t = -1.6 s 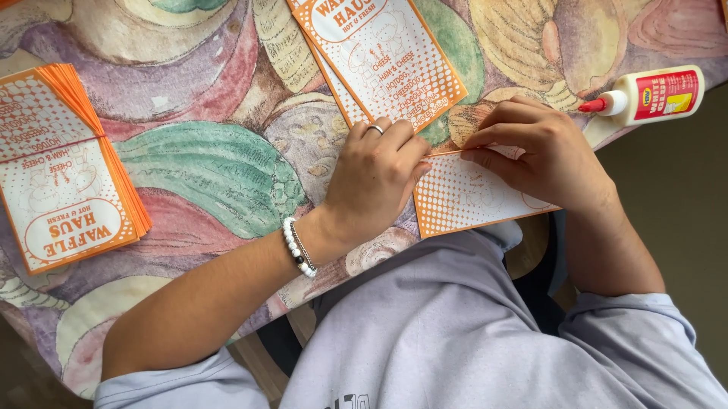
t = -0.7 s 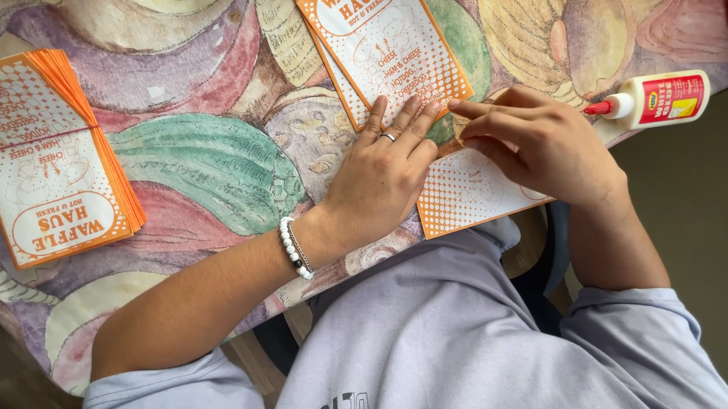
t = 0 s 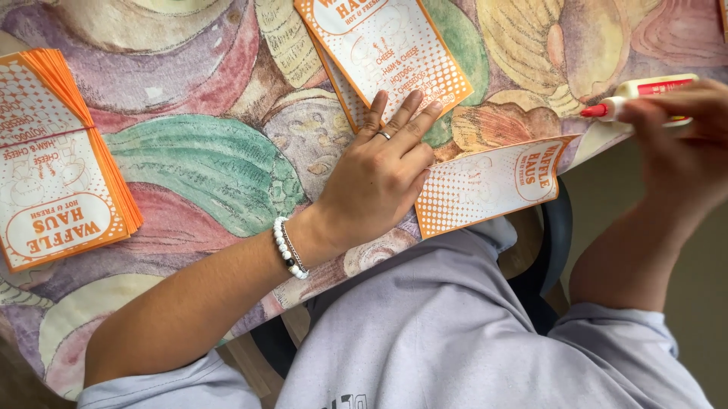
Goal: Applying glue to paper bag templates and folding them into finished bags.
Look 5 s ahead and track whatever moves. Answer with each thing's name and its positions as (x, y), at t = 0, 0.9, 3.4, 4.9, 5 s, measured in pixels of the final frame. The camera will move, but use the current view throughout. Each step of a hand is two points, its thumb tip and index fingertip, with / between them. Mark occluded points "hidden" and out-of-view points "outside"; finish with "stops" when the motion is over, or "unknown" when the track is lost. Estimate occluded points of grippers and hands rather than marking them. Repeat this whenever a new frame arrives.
folded orange-and-white Waffle Haus paper bag: (493, 185) (575, 150) hidden outside outside
Waffle Haus paper bag template with white inside: (389, 51) (389, 51) (425, 77) (455, 66) (456, 65)
left hand: (428, 164)/(424, 167) (477, 143)/(465, 140) (446, 192)/(451, 129) (403, 146)/(429, 127) (406, 150)/(429, 128)
right hand: (616, 103)/(638, 106) (700, 161)/(727, 107) unknown

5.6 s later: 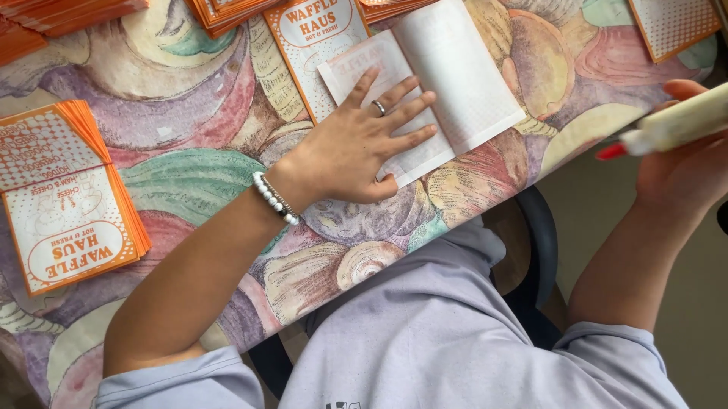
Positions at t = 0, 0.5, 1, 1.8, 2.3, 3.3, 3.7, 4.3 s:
white glue bottle with red nozzle: (680, 123) (585, 163) (461, 169) (472, 171) (459, 183) (487, 167) (517, 150) (525, 148)
right hand: outside/(669, 90) (580, 170)/(592, 139) (427, 198)/(448, 138) (444, 172)/(500, 164) (429, 181)/(469, 165) (465, 157)/(486, 158) (501, 138)/(550, 142) (509, 133)/(531, 133)

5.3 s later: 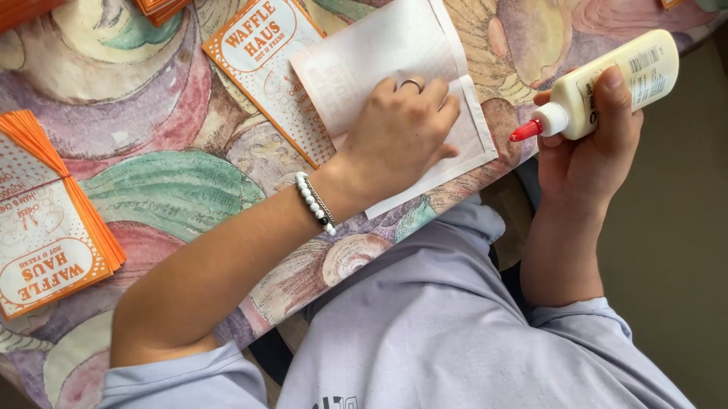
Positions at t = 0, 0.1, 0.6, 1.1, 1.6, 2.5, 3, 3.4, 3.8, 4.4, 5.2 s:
white glue bottle with red nozzle: (605, 89) (608, 89) (611, 106) (606, 110) (594, 98) (536, 92) (538, 97) (505, 117) (522, 116) (642, 100) (494, 161)
Waffle Haus paper bag template with white inside: (398, 105) (397, 104) (400, 97) (400, 97) (400, 97) (400, 97) (400, 97) (400, 97) (400, 97) (402, 97) (418, 81)
left hand: (454, 155)/(440, 115) (489, 151)/(480, 104) (502, 130)/(506, 119) (490, 114)/(477, 122) (486, 112)/(474, 118) (476, 103)/(472, 111) (466, 91)/(454, 119) (379, 128)/(361, 134) (279, 209)/(264, 203) (372, 178)/(388, 163) (368, 177)/(338, 179)
right hand: (612, 75)/(577, 87) (617, 78)/(583, 86) (616, 96)/(591, 88) (600, 99)/(569, 104) (604, 87)/(567, 86) (577, 73)/(527, 82) (573, 76)/(532, 84) (509, 109)/(490, 105) (518, 114)/(506, 104) (647, 91)/(618, 85) (479, 162)/(464, 154)

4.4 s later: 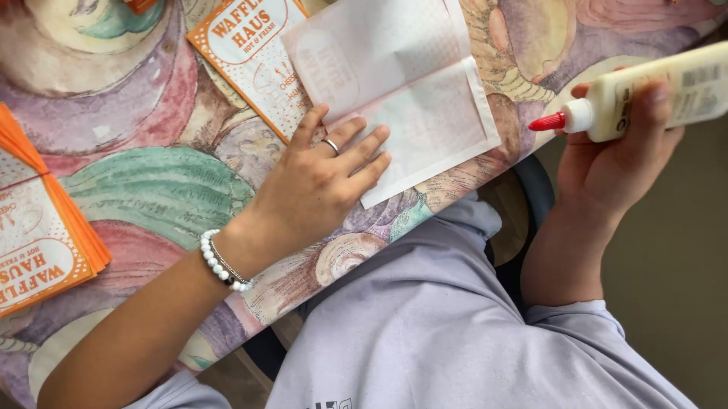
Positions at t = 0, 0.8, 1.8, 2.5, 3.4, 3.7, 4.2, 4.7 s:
white glue bottle with red nozzle: (648, 97) (494, 158) (511, 171) (464, 185) (525, 148) (560, 135) (592, 120) (610, 111)
Waffle Haus paper bag template with white inside: (398, 91) (416, 74) (409, 74) stops
left hand: (367, 175)/(384, 160) (363, 176)/(331, 177) (377, 199)/(393, 165) (371, 208)/(390, 181) stops
right hand: (655, 87)/(623, 80) (479, 160)/(462, 151) (483, 167)/(495, 157) (426, 181)/(444, 175) (496, 136)/(533, 128) (534, 120)/(566, 123) (569, 106)/(603, 116) (588, 98)/(627, 115)

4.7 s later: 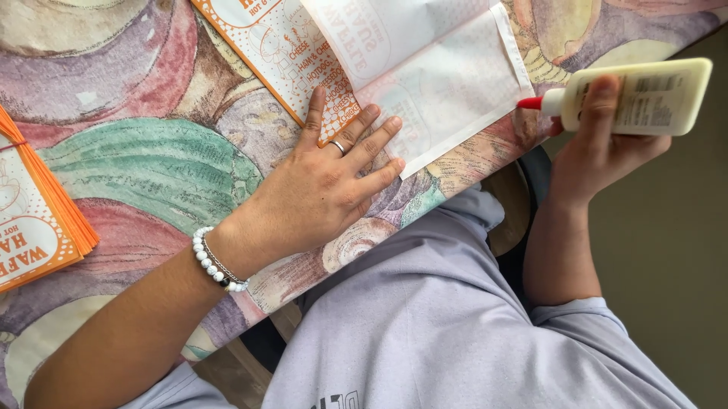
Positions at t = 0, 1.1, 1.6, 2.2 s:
white glue bottle with red nozzle: (628, 99) (620, 91) (663, 80) (649, 41)
Waffle Haus paper bag template with white inside: (427, 48) (430, 48) (430, 46) (437, 60)
left hand: (376, 195)/(401, 166) (397, 125)/(392, 139) (400, 141)/(356, 80) (401, 140)/(386, 38)
right hand: (608, 84)/(644, 104) (606, 79)/(630, 88) (666, 63)/(631, 71) (671, 14)/(658, 49)

